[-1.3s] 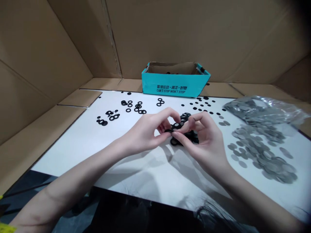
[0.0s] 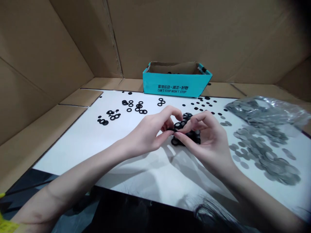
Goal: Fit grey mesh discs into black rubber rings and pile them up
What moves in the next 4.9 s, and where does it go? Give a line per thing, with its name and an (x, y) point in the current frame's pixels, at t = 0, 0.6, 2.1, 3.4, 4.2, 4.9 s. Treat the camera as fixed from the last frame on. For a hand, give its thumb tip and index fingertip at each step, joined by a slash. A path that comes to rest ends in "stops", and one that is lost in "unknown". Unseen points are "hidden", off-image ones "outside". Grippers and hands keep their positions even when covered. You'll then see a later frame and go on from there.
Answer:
black rubber ring with grey mesh disc: (174, 131) (178, 131) (179, 136) (177, 131) (178, 132) (198, 120)
left hand: (171, 133)/(180, 123) (184, 141)/(196, 119) (185, 143)/(202, 127) (177, 137)/(183, 125) (175, 138)/(182, 124) (160, 113)/(162, 101)
right hand: (177, 131)/(192, 131) (180, 129)/(189, 125) (178, 136)/(186, 127) (176, 132)/(190, 124) (175, 132)/(189, 125) (194, 119)/(198, 121)

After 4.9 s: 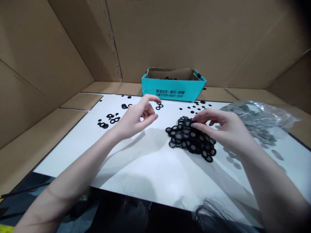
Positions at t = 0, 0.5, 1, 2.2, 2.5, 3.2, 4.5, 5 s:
black rubber ring: (129, 114) (129, 114) (129, 114) (128, 108) (131, 110) (136, 112) (169, 120) (171, 124)
grey mesh disc: hidden hidden hidden hidden (236, 137) (246, 132) (171, 124) (171, 127)
left hand: (158, 117)/(160, 106) (142, 107)/(142, 98) (130, 113)/(132, 107) (132, 112)/(134, 107) (132, 113)/(135, 108) (136, 112)/(137, 109) (171, 127)/(171, 118) (171, 131)/(175, 122)
right hand: (190, 123)/(194, 124) (206, 116)/(206, 119) unknown

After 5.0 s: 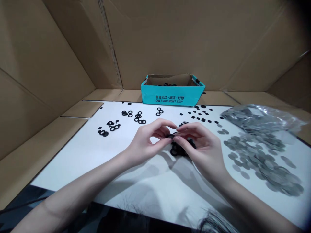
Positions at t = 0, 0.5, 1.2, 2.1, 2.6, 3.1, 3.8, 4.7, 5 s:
black rubber ring: (171, 136) (171, 136) (173, 138) (169, 142) (170, 142) (168, 143) (172, 142) (167, 144) (170, 143)
grey mesh disc: (172, 135) (172, 136) (173, 138) (170, 142) (171, 142) (169, 142) (173, 141) (168, 143) (170, 143)
left hand: (172, 139)/(176, 130) (171, 140)/(172, 127) (171, 138)/(176, 126) (167, 143)/(171, 137) (169, 143)/(172, 136) (165, 144)/(172, 136) (166, 145)/(171, 141) (164, 147)/(176, 143) (167, 144)/(176, 138)
right hand: (174, 136)/(178, 133) (174, 137)/(178, 134) (174, 139)/(179, 135) (171, 143)/(180, 136) (170, 143)/(177, 134) (172, 142)/(182, 139) (174, 141)/(187, 139) (172, 144)/(185, 145) (172, 142)/(183, 144)

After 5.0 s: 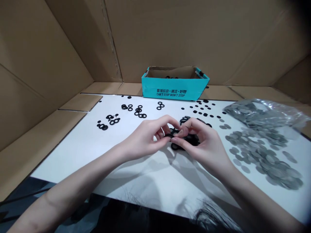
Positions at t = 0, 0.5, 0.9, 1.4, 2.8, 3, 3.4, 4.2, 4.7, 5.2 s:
black rubber ring: (171, 137) (170, 138) (173, 135) (174, 135) (174, 139) (175, 136) (174, 138) (175, 138) (176, 138) (197, 128)
grey mesh disc: (172, 137) (170, 138) (173, 135) (174, 135) (174, 139) (175, 136) (174, 138) (175, 138) (176, 138) (197, 128)
left hand: (168, 138)/(178, 132) (164, 140)/(180, 136) (171, 137)/(177, 129) (179, 143)/(187, 124) (170, 140)/(178, 127) (175, 140)/(179, 126) (173, 143)/(178, 129) (171, 141)/(178, 130) (167, 132)/(175, 125) (136, 112)/(139, 106)
right hand: (174, 136)/(184, 138) (175, 138)/(190, 141) (176, 134)/(189, 135) (177, 132)/(193, 132) (172, 140)/(184, 132) (173, 137)/(186, 130) (173, 139)/(187, 131) (173, 139)/(185, 131) (177, 137)/(180, 129) (199, 126)/(199, 127)

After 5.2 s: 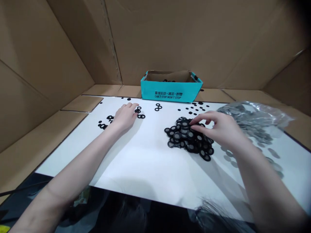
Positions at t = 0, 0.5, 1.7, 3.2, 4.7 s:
black rubber ring: (138, 111) (138, 111) (134, 110) (134, 106) (167, 123)
grey mesh disc: hidden hidden (236, 130) hidden (168, 129)
left hand: (135, 113)/(138, 107) (136, 113)/(138, 113) (132, 109)/(134, 108) (136, 107)/(136, 107) (166, 128)/(169, 117)
right hand: (193, 125)/(193, 126) (228, 134)/(228, 135) (240, 134)/(237, 133) unknown

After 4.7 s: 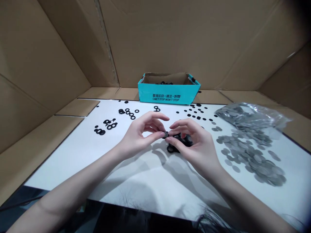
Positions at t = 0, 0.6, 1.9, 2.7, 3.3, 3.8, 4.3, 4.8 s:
left hand: (165, 134)/(168, 123) (165, 138)/(170, 133) (166, 133)/(168, 125) (166, 138)/(170, 132) (162, 139)/(167, 132) (163, 141)/(165, 137) (164, 138)/(166, 134) (161, 141)/(168, 138)
right hand: (167, 136)/(172, 131) (172, 137)/(181, 134) (170, 135)/(180, 132) (170, 136)/(177, 131) (168, 138)/(175, 132) (168, 139)/(178, 136) (166, 139)/(177, 137) (168, 140)/(182, 140)

